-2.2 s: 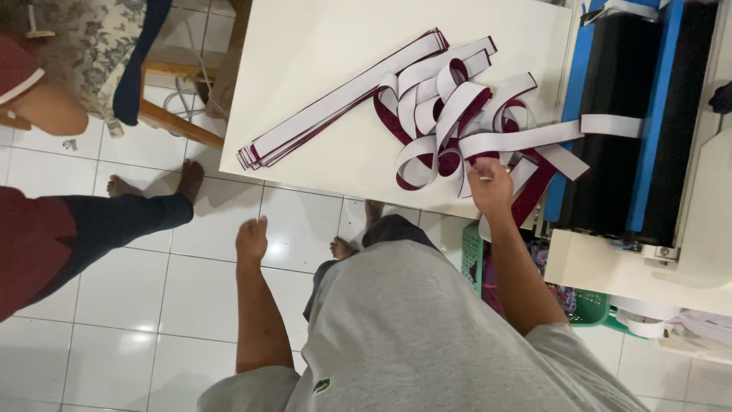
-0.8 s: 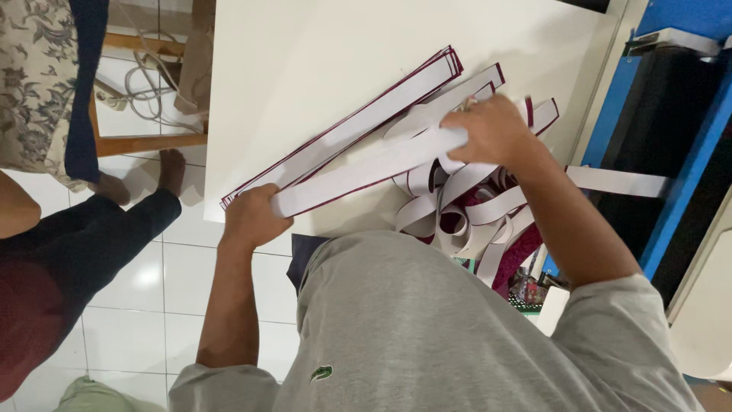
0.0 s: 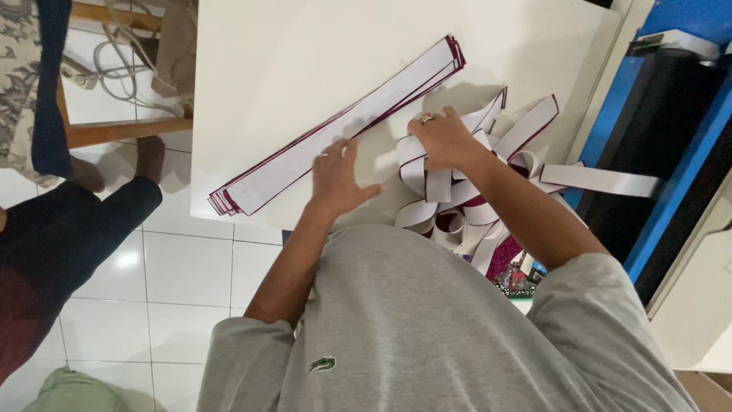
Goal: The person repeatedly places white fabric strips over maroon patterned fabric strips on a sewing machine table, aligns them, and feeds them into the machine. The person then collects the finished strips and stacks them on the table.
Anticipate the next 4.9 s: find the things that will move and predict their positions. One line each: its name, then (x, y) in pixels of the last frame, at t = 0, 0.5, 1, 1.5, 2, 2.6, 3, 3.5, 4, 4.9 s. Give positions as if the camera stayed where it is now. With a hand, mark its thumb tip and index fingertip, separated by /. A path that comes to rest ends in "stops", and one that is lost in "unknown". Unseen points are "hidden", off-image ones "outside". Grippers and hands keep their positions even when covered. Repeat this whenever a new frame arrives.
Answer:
pair of white and maroon fabric strips: (414, 154) (439, 188) (422, 185) (449, 194) (441, 199) (391, 132) (382, 106) (382, 106) (382, 106) hidden
white and maroon fabric strip: hidden hidden (363, 153) (363, 153) (363, 153) (363, 153) (404, 153) (434, 137) (393, 81) (401, 98)
left hand: (383, 190)/(353, 138) (420, 200)/(425, 156) (405, 205)/(409, 150) (407, 207)/(421, 164) (374, 211)/(379, 180) (327, 193)/(304, 175) (386, 182)/(353, 136) (386, 176)/(377, 177) (338, 139)/(327, 134) (419, 133)/(411, 110)
right hand: (434, 162)/(417, 135) (444, 200)/(428, 147) (406, 204)/(415, 142) (454, 221)/(455, 151) (486, 228)/(483, 194) (428, 117)/(431, 100) (393, 159)/(397, 147) (474, 132)/(461, 110) (459, 61)/(452, 27) (526, 67)/(533, 62)

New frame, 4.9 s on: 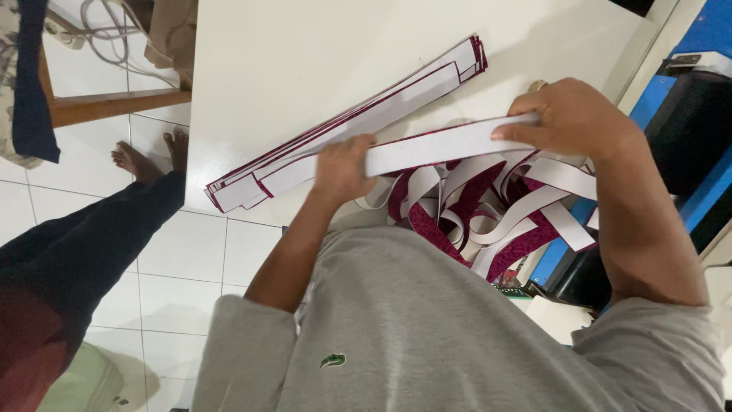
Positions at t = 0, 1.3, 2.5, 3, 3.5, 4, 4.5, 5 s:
white and maroon fabric strip: (440, 145) (352, 121) stops
bunch of white and maroon fabric strips: hidden hidden (408, 200) (384, 181) (399, 161) (440, 218) (375, 213) (233, 239)
left hand: (374, 170)/(370, 144) (332, 185)/(303, 146) (379, 164)/(435, 187) (375, 108)/(394, 102) (426, 208)/(465, 154) (452, 227)/(462, 203) (362, 174)/(380, 178) (80, 231)/(177, 226)
right hand: (500, 137)/(514, 126) (443, 169)/(424, 129) (400, 262)/(381, 261) (435, 228)/(406, 197) (411, 191)/(446, 148) (477, 191)/(467, 176) (445, 115)/(451, 111) (417, 129)/(422, 128)

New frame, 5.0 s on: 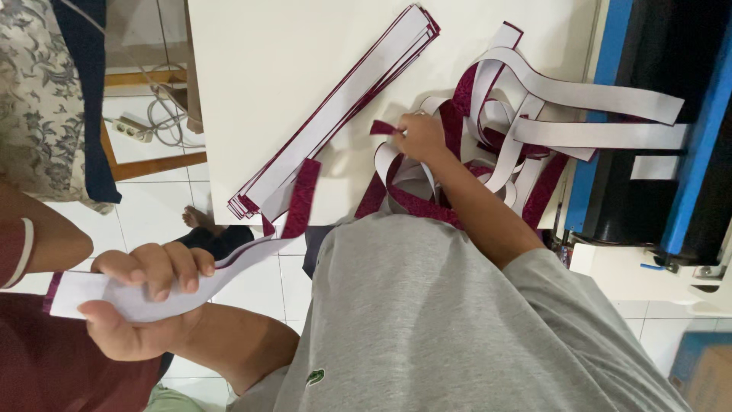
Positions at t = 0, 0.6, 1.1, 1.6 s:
bunch of white and maroon fabric strips: (194, 284) (383, 175) (226, 288) (249, 261)
white and maroon fabric strip: (409, 200) (397, 200) (390, 200) (409, 186)
left hand: (81, 306)/(138, 285) (407, 176)/(410, 129) (80, 388)/(119, 307) (213, 271)/(234, 238)
right hand: (394, 134)/(399, 131) (411, 192)/(409, 176) (399, 219)/(414, 203) (418, 185)/(405, 172)

